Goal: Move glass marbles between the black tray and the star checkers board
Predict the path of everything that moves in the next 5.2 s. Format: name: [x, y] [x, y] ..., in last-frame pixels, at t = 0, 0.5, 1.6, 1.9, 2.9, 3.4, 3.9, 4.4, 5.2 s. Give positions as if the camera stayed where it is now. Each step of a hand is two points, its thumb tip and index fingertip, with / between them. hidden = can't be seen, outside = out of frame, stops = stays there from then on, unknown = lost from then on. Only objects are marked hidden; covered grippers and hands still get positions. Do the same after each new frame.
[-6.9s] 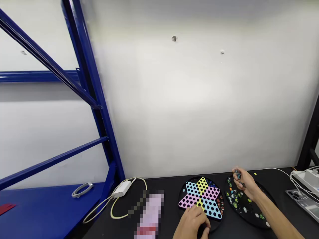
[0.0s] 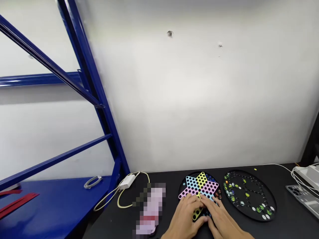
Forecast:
left hand: [205, 219]/[206, 211] [198, 204]/[199, 209] [198, 206]/[200, 212] [199, 207]/[200, 213] [198, 207]/[198, 212] [198, 207]/[199, 214] [200, 209]/[202, 216] [199, 207]/[200, 214] [176, 202]/[184, 205]
right hand: [211, 218]/[198, 202] [239, 188]/[237, 187] [230, 186]/[232, 190] [239, 171]/[235, 178] [228, 170]/[230, 179] [224, 172]/[226, 179] [258, 180]/[263, 191] [242, 178]/[243, 180] [184, 199]/[183, 200]

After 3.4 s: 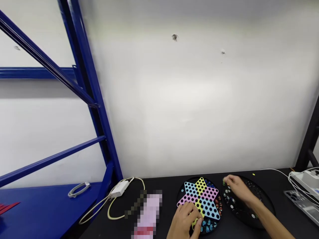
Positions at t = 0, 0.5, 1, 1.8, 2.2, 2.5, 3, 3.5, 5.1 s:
left hand: [199, 215]/[201, 223] [202, 217]/[204, 224] [201, 215]/[201, 222] [178, 210]/[186, 213] [182, 213]/[189, 216] [184, 212]/[190, 217] [185, 212]/[191, 217] [187, 211]/[192, 219] [178, 216]/[185, 221]
right hand: [225, 177]/[227, 184] [259, 185]/[263, 196] [242, 183]/[243, 185] [183, 207]/[182, 207] [177, 215]/[173, 205] [173, 229]/[171, 222] [223, 190]/[223, 186] [222, 193]/[224, 201] [178, 194]/[175, 193]

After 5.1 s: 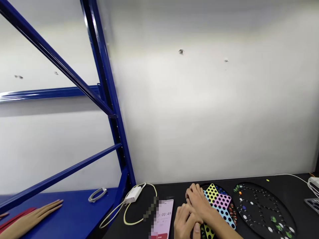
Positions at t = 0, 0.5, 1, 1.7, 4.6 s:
right hand: [190, 199]/[186, 198] [185, 210]/[181, 198] [242, 185]/[237, 183] [193, 202]/[191, 205] [245, 171]/[243, 179]

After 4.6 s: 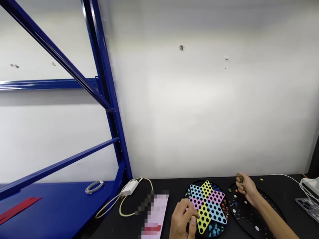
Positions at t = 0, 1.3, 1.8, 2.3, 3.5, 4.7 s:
right hand: [239, 170]/[236, 177] [196, 183]/[194, 184] [190, 179]/[192, 182] [194, 182]/[194, 186] [228, 184]/[227, 186] [193, 215]/[191, 219]

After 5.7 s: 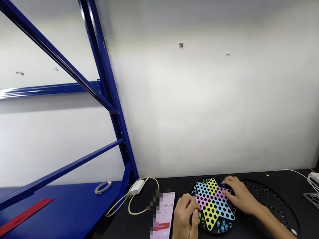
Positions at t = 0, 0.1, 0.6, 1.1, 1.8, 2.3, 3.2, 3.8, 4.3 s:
round black tray with printed game face: [267, 208] [267, 208] [264, 192] [223, 205] [221, 208] [221, 212] [223, 208] [265, 191] [264, 197]
star checkers board: [212, 202] [212, 202] [212, 202] hidden hidden hidden hidden [220, 214] [220, 212]
left hand: [193, 207]/[199, 213] [197, 202]/[200, 205] [203, 213]/[200, 202] [195, 201]/[198, 200] [206, 211]/[200, 193] [206, 213]/[202, 196] [201, 204]/[200, 191] [200, 208]/[199, 199] [202, 202]/[202, 203]
right hand: [224, 190]/[220, 186] [242, 209]/[237, 198] [274, 197]/[271, 193] [230, 181]/[229, 184] [222, 199]/[223, 182] [223, 204]/[223, 185] [229, 188]/[227, 180] [255, 203]/[255, 203] [245, 204]/[249, 211]

